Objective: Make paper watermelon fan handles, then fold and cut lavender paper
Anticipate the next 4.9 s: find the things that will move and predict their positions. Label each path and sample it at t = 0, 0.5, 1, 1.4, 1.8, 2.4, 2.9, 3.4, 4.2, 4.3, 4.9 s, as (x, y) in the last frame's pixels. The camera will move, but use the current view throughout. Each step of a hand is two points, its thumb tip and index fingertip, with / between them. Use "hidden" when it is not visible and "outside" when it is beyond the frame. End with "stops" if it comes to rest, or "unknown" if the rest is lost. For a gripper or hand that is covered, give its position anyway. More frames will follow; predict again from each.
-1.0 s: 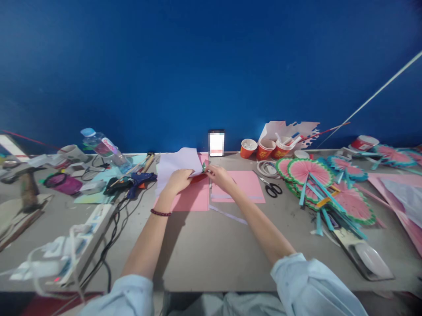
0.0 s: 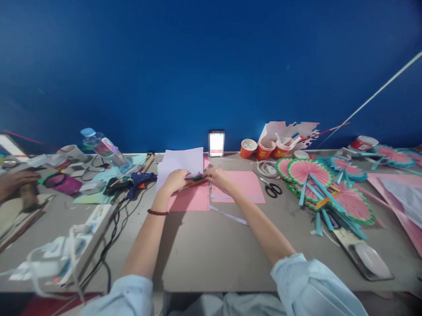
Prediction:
left hand: (196, 182)/(189, 182) (195, 181)/(188, 183) (195, 183)/(190, 181) (194, 179)/(191, 181) (193, 179)/(191, 180) (193, 178)/(191, 180) (194, 177)/(191, 179) (193, 176)/(191, 178) (196, 175)/(194, 169) (195, 173)/(194, 162) (190, 174)/(195, 178)

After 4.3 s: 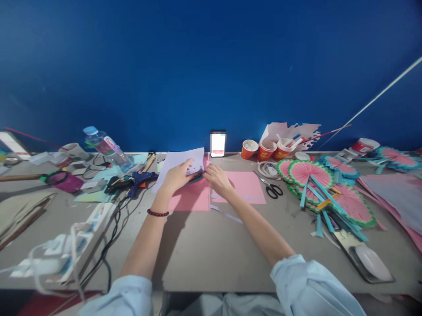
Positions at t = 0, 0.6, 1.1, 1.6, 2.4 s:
left hand: (196, 173)/(195, 162) (192, 174)/(196, 177) (195, 174)/(198, 177) stops

